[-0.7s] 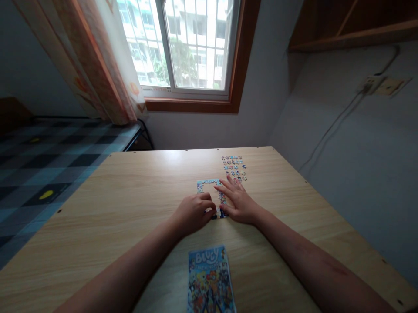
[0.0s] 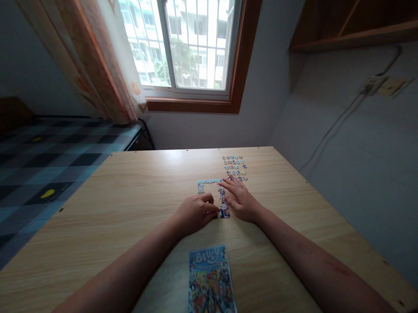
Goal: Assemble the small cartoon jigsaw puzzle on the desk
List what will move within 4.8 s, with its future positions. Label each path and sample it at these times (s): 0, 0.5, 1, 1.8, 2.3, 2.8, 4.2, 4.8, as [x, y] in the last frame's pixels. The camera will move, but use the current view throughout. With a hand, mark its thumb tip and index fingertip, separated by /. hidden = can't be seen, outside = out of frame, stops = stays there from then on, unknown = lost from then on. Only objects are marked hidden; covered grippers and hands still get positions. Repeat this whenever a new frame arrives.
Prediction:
light blue jigsaw piece: [233, 157] [233, 157] [233, 157] [233, 157] [233, 157] [233, 157] [231, 156] [221, 180]
left hand: [216, 213]/[219, 215] [218, 214]/[219, 217] [210, 198]/[216, 196] [192, 186]/[190, 176] [188, 184]/[187, 177] [185, 182]/[187, 177] [184, 183]/[188, 178] [189, 185]/[192, 178]
right hand: [225, 199]/[218, 185] [225, 203]/[217, 188] [224, 203]/[217, 188] [250, 176]/[252, 164] [253, 178]/[253, 171] [249, 161]/[248, 157] [230, 159]/[232, 155] [221, 180]/[219, 179]

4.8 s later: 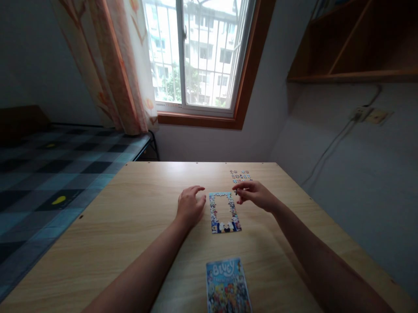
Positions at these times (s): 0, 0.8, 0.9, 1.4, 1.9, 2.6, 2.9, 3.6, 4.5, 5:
light blue jigsaw piece: [236, 192] [226, 218] [225, 219] [226, 222] stops
left hand: [203, 195]/[205, 189] [218, 221]/[219, 198] [218, 221]/[219, 198] [219, 220]/[219, 198] [219, 221]/[220, 199] [221, 220]/[221, 201] [221, 223]/[223, 202] [222, 221]/[222, 201] [211, 203]/[208, 192] [209, 200]/[206, 192]
right hand: [236, 192]/[233, 191] [229, 218]/[225, 221] [228, 219]/[224, 222] [230, 222]/[227, 221] [229, 225]/[232, 219] [230, 219]/[235, 216] [229, 222]/[233, 219] [229, 211]/[238, 212] [263, 179]/[261, 175] [258, 182]/[253, 175]

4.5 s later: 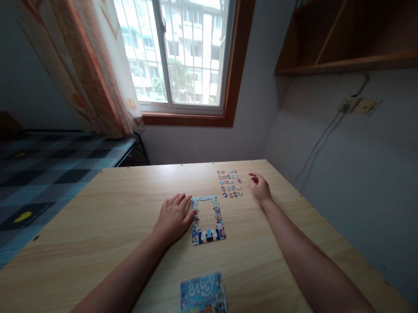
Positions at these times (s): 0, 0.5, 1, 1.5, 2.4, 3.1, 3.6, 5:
dark blue and white jigsaw piece: [239, 181] [239, 181] [239, 181] [239, 181] [246, 182] [209, 214] [207, 217] [204, 218]
left hand: [194, 210]/[191, 198] [191, 207]/[190, 198] [191, 207]/[190, 197] [191, 207]/[190, 196] [192, 208]/[191, 198] [204, 219]/[205, 211] [205, 221]/[207, 219] [201, 222]/[204, 220]
right hand: [252, 179]/[250, 175] [247, 182]/[242, 175] [247, 183]/[240, 177] [244, 183]/[239, 178] [246, 183]/[246, 182] [214, 210]/[211, 204] [212, 217]/[207, 210] [209, 223]/[208, 218]

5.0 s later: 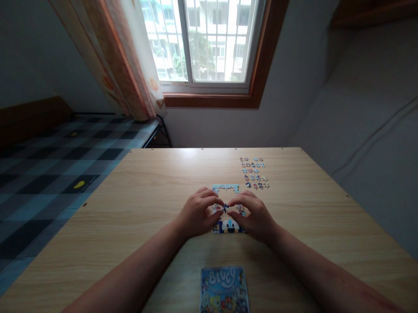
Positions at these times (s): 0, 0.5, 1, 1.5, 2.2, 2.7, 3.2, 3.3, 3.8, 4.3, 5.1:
dark blue and white jigsaw piece: [225, 207] [226, 205] [226, 205] [225, 205] [227, 208] [235, 218] stops
left hand: [221, 210]/[225, 208] [223, 207]/[226, 204] [226, 207]/[227, 208] [224, 203]/[224, 210] [224, 206]/[226, 207] [228, 225]/[230, 195] [228, 224]/[234, 202] [228, 228]/[236, 210] [229, 228]/[239, 217] [208, 190]/[211, 182] [210, 191]/[208, 183]
right hand: [230, 212]/[229, 207] [229, 211]/[230, 206] [229, 209]/[227, 204] [230, 212]/[227, 212] [231, 214]/[228, 214] [238, 221]/[237, 224] [244, 213]/[242, 216] [243, 214]/[243, 218] [243, 215]/[244, 221] [263, 185]/[259, 185] [274, 180]/[271, 170]

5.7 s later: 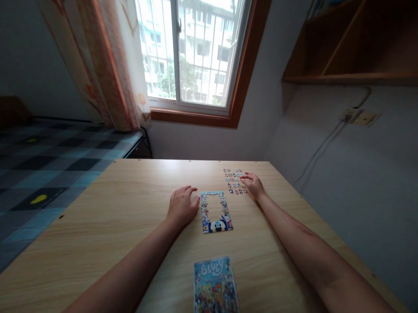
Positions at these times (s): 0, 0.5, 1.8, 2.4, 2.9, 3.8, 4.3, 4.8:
multicolored jigsaw piece: [240, 185] hidden [240, 185] [256, 182] [230, 206] [221, 214] stops
left hand: [197, 197]/[197, 191] [198, 198]/[198, 191] [198, 197]/[198, 192] [195, 196]/[198, 191] [198, 198]/[202, 196] [218, 215]/[216, 217] stops
right hand: [242, 179]/[241, 178] [240, 184]/[239, 183] [240, 186]/[240, 184] [254, 177]/[256, 178] [233, 207]/[227, 206] [224, 216]/[223, 216] [223, 217]/[222, 217] [226, 211]/[224, 211]

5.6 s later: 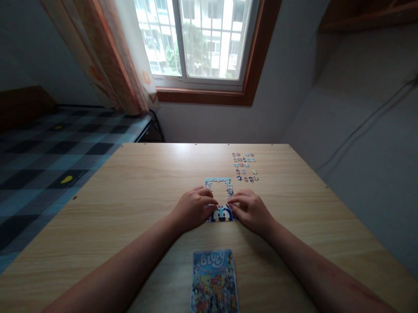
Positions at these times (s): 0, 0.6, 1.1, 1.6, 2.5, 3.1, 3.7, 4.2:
left hand: [217, 206]/[218, 208] [220, 213]/[222, 213] [214, 198]/[216, 192] [200, 185]/[198, 178] [180, 183]/[183, 180] [181, 188]/[183, 182] [182, 183]/[184, 182] [183, 183]/[183, 182]
right hand: [230, 205]/[227, 206] [230, 210]/[224, 211] [249, 189]/[241, 180] [261, 181]/[261, 167] [261, 151]/[259, 149] [267, 155]/[265, 154] [261, 152]/[260, 151] [245, 151]/[248, 157]

